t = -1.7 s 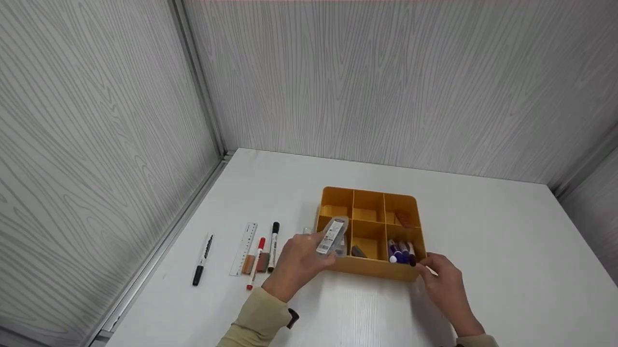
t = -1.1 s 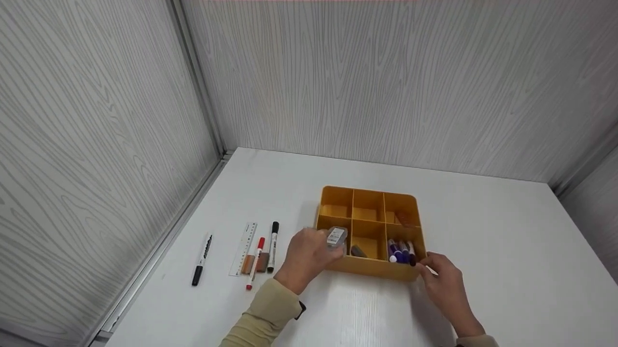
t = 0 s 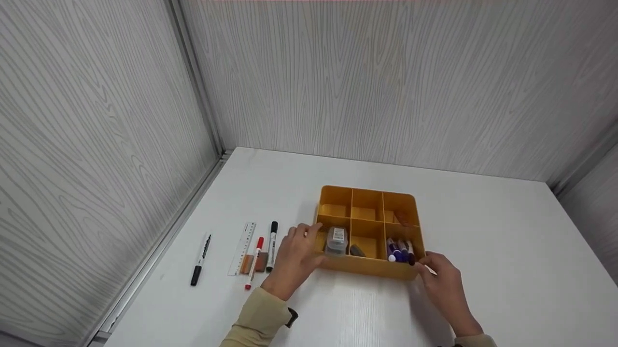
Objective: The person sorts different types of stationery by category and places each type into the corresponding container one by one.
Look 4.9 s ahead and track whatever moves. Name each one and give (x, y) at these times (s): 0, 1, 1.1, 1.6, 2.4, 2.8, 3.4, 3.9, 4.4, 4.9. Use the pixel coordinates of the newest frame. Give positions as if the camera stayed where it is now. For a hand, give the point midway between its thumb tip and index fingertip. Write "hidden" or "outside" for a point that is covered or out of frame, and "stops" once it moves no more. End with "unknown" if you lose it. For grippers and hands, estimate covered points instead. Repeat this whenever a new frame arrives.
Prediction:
transparent ruler: hidden (302, 249) (302, 249) (301, 250) (300, 248) (295, 242) (312, 214) (336, 203) (373, 207) (390, 215)
left hand: (319, 236) (296, 264) (294, 264) (292, 265) (289, 261) (286, 255) (295, 229) (316, 218) (353, 214) (371, 214)

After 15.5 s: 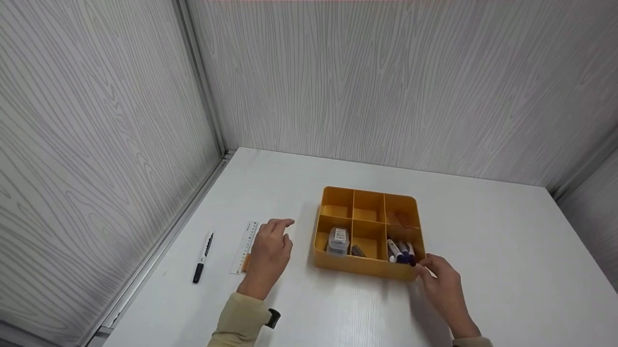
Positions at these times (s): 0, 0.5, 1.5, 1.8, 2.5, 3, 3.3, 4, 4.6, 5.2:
left hand: (287, 223) (267, 246) (270, 252) (279, 253) (291, 236) (311, 221) (329, 220) (374, 230) (375, 245) (373, 248)

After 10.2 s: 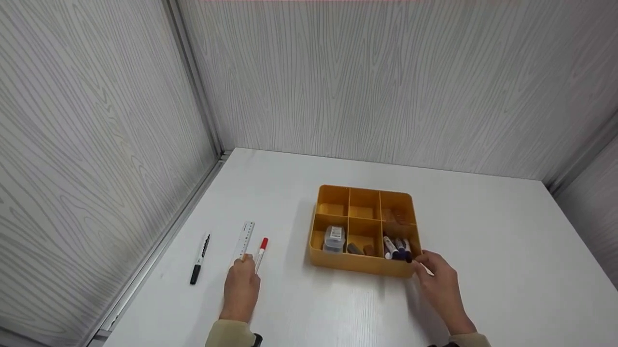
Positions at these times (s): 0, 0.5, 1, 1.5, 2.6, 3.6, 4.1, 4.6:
red-capped marker: (260, 257) (260, 257) (266, 259) (267, 243) (351, 227) (403, 240) hidden hidden
left hand: (251, 259) (252, 263) (258, 266) (262, 249) (342, 229) (388, 247) (405, 255) (407, 252)
right hand: (409, 258) (410, 257) (413, 247) (413, 246) (411, 247) (410, 255) stops

